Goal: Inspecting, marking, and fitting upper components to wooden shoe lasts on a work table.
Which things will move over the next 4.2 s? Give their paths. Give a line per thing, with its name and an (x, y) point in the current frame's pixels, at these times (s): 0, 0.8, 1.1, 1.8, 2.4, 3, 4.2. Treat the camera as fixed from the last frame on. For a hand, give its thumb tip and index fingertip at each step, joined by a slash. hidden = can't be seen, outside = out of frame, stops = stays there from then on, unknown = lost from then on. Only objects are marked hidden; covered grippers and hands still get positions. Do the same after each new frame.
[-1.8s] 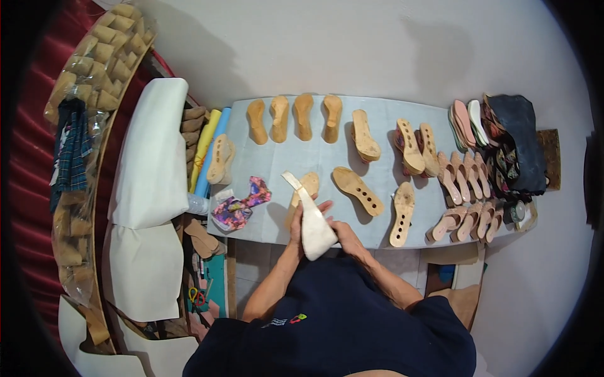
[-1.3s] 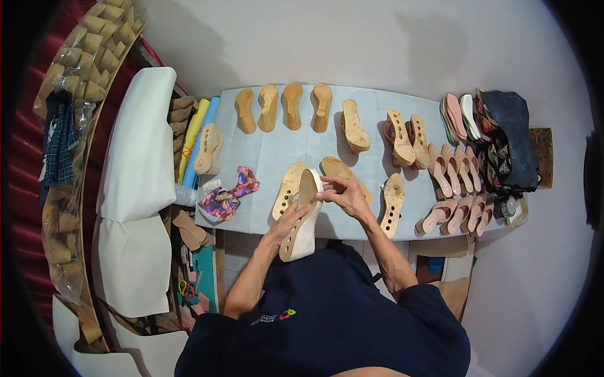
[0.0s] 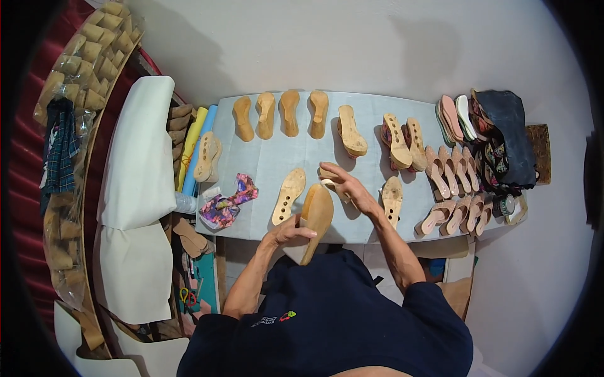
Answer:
pale wooden wedge sole with whitish sides: (311, 222) (279, 202) (257, 200) (282, 201) (258, 193) (276, 193) (271, 197)
left hand: (314, 234)/(320, 221) (271, 177)/(284, 177) (231, 174)/(247, 179) (285, 190)/(284, 182) (232, 171)/(249, 169) (262, 167)/(276, 168) (261, 175)/(271, 175)
right hand: (334, 190)/(323, 168) (331, 169)/(329, 167) (339, 206)/(343, 206) (299, 188)/(300, 184) (291, 218)/(290, 217) (287, 183)/(289, 177) (284, 196)/(289, 195)

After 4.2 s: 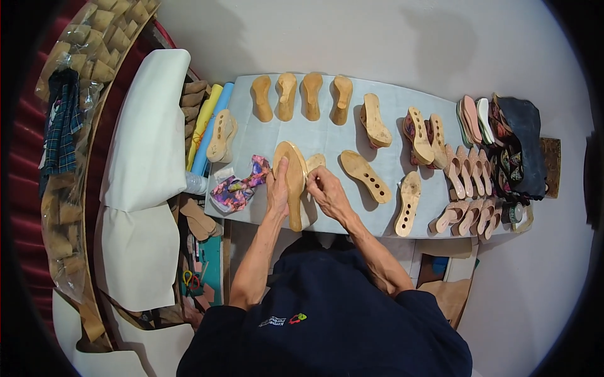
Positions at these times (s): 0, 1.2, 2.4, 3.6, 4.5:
pale wooden wedge sole with whitish sides: (293, 184) (289, 176) (278, 173) (265, 152) (285, 175)
left hand: (284, 160)/(294, 161) (282, 154)/(286, 154) (258, 142)/(281, 144) (225, 129)/(249, 122) (261, 145)/(283, 147)
right hand: (307, 184)/(312, 183) (305, 176)/(305, 174) (289, 192)/(289, 179) (314, 202)/(309, 195) (302, 190)/(307, 189)

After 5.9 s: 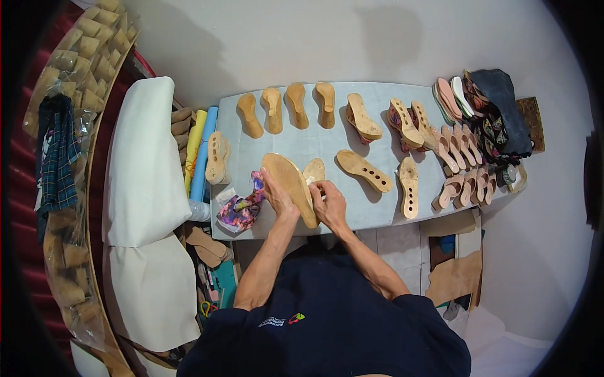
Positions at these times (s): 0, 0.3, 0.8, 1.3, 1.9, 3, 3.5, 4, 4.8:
pale wooden wedge sole with whitish sides: (291, 188) (280, 180) (269, 212) (273, 222) (277, 224) (304, 210) (319, 201) (328, 188) (323, 180)
darker varnished wooden wedge sole: (364, 171) (364, 171) (364, 171) (364, 171) (364, 171) (358, 178) (370, 178) (355, 184) (360, 172)
small whitish scrap of tape: hidden hidden (309, 180) (309, 180) (320, 198) hidden hidden hidden hidden
left hand: (260, 172)/(271, 166) (237, 170)/(252, 156) (249, 191)/(256, 182) (235, 199)/(260, 189) (254, 199)/(270, 181) (292, 208)/(311, 199) (312, 198)/(315, 190) (338, 184)/(322, 164) (324, 166)/(321, 162)
right hand: (314, 186)/(315, 187) (335, 196)/(327, 195) (334, 218)/(334, 209) (327, 203)/(332, 206) (328, 198)/(327, 196) (370, 190)/(375, 187) (367, 203)/(366, 191) (367, 199)/(361, 183) (358, 193)/(356, 170)

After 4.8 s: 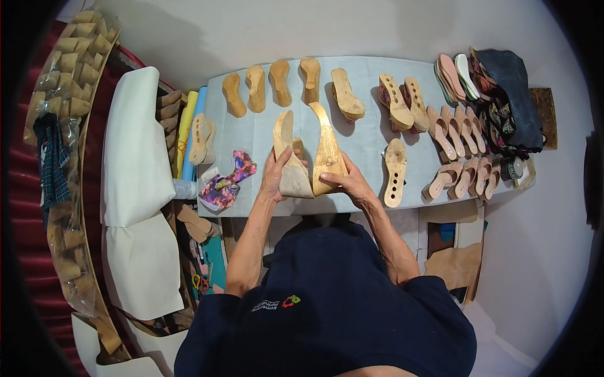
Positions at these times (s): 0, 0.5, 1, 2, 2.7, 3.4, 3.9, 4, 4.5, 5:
pale wooden wedge sole with whitish sides: (291, 162) (292, 162) (290, 161) (291, 158) (292, 158) (289, 154) (285, 150) (285, 149) (285, 145) (276, 150)
darker varnished wooden wedge sole: (327, 155) (326, 154) (324, 154) (324, 152) (323, 153) (321, 150) (323, 146) (321, 143) (323, 140) (312, 146)
left hand: (289, 148)/(291, 143) (292, 148)/(293, 143) (290, 148)/(291, 143) (297, 149)/(294, 136) (297, 149)/(296, 137) (294, 146)/(290, 131) (290, 154)/(283, 133) (290, 146)/(285, 127) (291, 139)/(287, 123) (283, 169)/(282, 136)
right hand: (322, 177)/(327, 151) (322, 180)/(329, 148) (320, 179)/(327, 147) (320, 180)/(324, 150) (321, 179)/(326, 149) (319, 178)/(323, 147) (316, 190)/(326, 147) (316, 182)/(325, 141) (318, 174)/(325, 138) (311, 197)/(320, 149)

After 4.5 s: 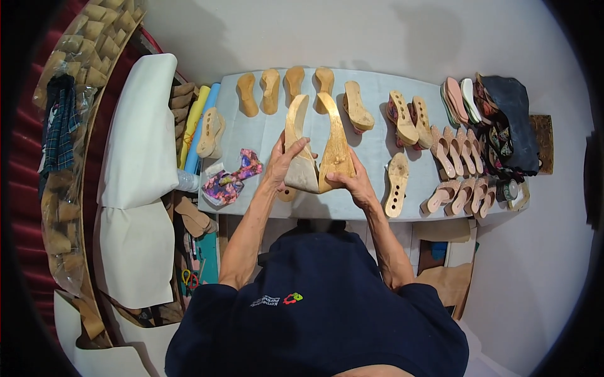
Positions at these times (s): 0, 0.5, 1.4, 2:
pale wooden wedge sole with whitish sides: (298, 148) (291, 151) (252, 179) (286, 178)
darker varnished wooden wedge sole: (335, 146) (326, 151) (343, 175) (338, 166)
left hand: (306, 142)/(301, 127) (296, 169)/(297, 138) (238, 180)/(255, 174) (278, 180)/(289, 176)
right hand: (328, 178)/(336, 146) (320, 199)/(332, 155) (359, 185)/(347, 182) (342, 184)/(353, 182)

